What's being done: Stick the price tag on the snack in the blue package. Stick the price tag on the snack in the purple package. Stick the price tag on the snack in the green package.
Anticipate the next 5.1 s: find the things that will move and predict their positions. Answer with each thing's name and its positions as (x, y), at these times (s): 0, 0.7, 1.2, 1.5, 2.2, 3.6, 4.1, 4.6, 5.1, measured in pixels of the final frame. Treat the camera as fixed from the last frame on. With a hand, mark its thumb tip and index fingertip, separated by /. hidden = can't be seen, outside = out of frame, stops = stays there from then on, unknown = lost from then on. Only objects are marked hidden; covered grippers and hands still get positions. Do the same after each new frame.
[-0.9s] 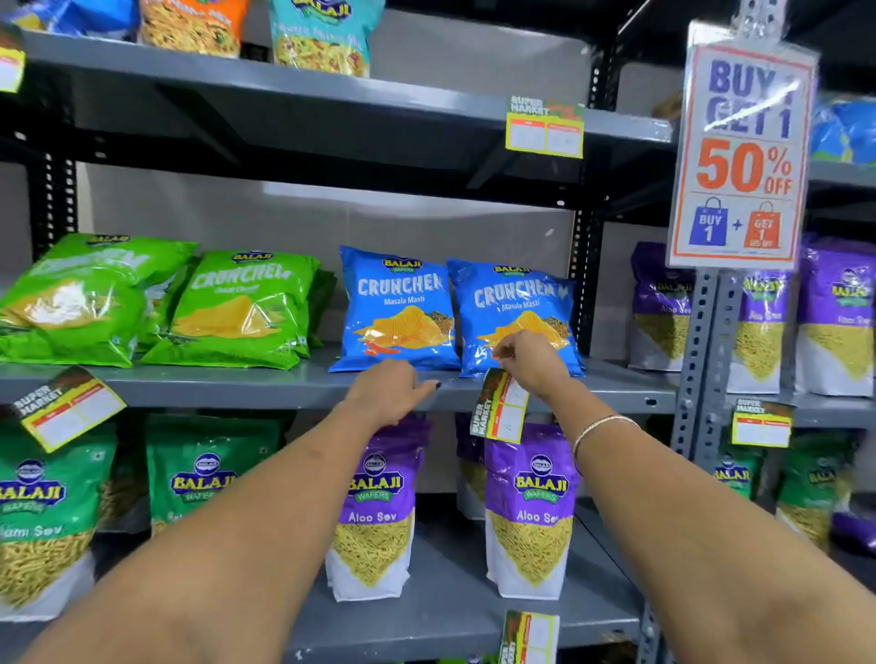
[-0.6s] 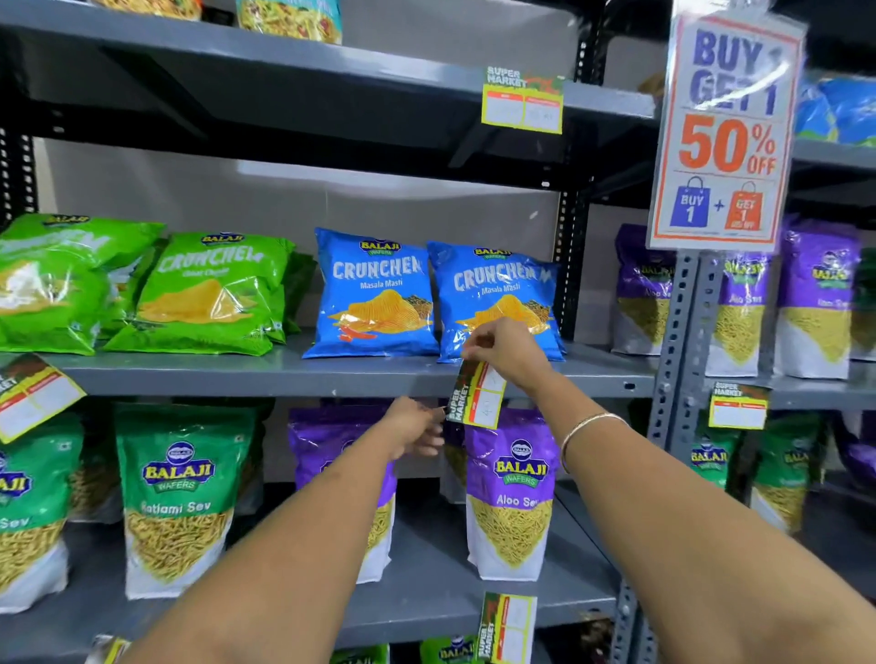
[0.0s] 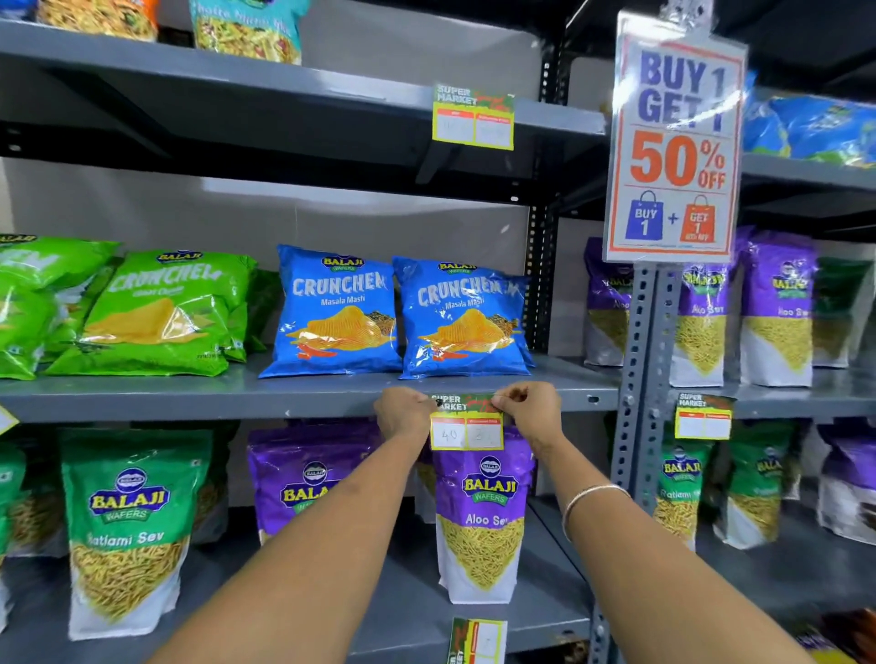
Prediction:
yellow supermarket price tag: (476, 642) (476, 642) (476, 642) (476, 642) outside outside outside stops
left hand: (434, 404)/(432, 408) (441, 396)/(430, 415) (418, 432)/(406, 475) (402, 663)/outside outside (452, 637)/(429, 643) outside outside outside
right hand: (495, 402)/(495, 406) (493, 389)/(512, 395) (510, 419)/(524, 451) (487, 585)/(478, 595) (505, 622)/(498, 633) (502, 636)/(529, 635) (302, 610)/(317, 600) outside outside

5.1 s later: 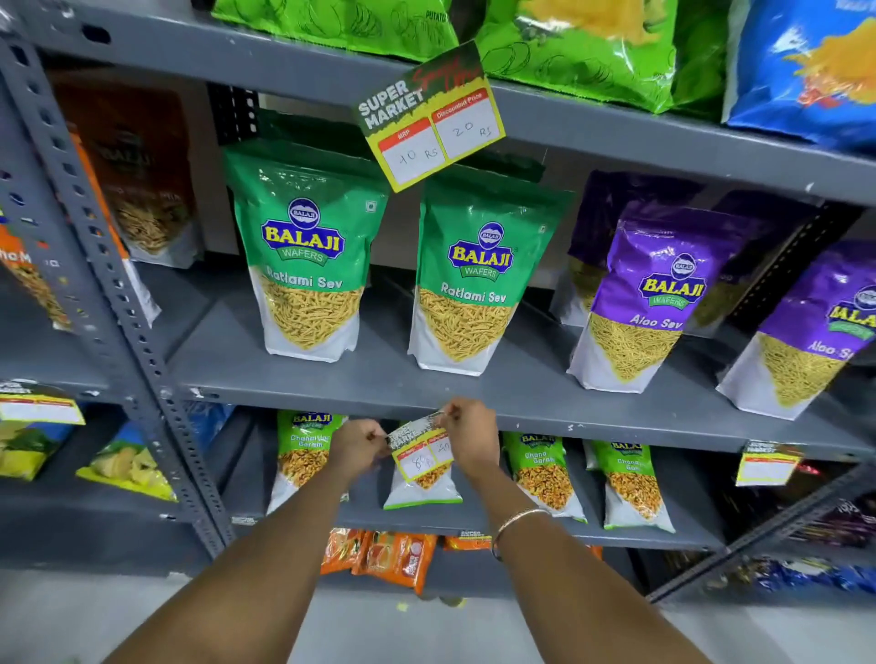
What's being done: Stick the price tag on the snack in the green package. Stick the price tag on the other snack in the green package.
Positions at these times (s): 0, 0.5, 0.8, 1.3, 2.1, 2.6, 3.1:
yellow supermarket price tag: (420, 446) (421, 434) (425, 434) (421, 428) (433, 420) hidden hidden
yellow supermarket price tag: (430, 116) (430, 116) (430, 116) (430, 116) (423, 126) (418, 137) (460, 142)
left hand: (379, 444)/(386, 448) (372, 411)/(386, 423) (373, 411)/(385, 423) (389, 403)/(375, 416) (321, 136)/(349, 154) (350, 126)/(361, 126) (390, 88)/(406, 101)
right hand: (447, 424)/(437, 431) (452, 425)/(469, 433) (450, 418)/(459, 430) (444, 414)/(460, 427) (488, 60)/(500, 54) (467, 70)/(467, 89) (513, 101)/(516, 128)

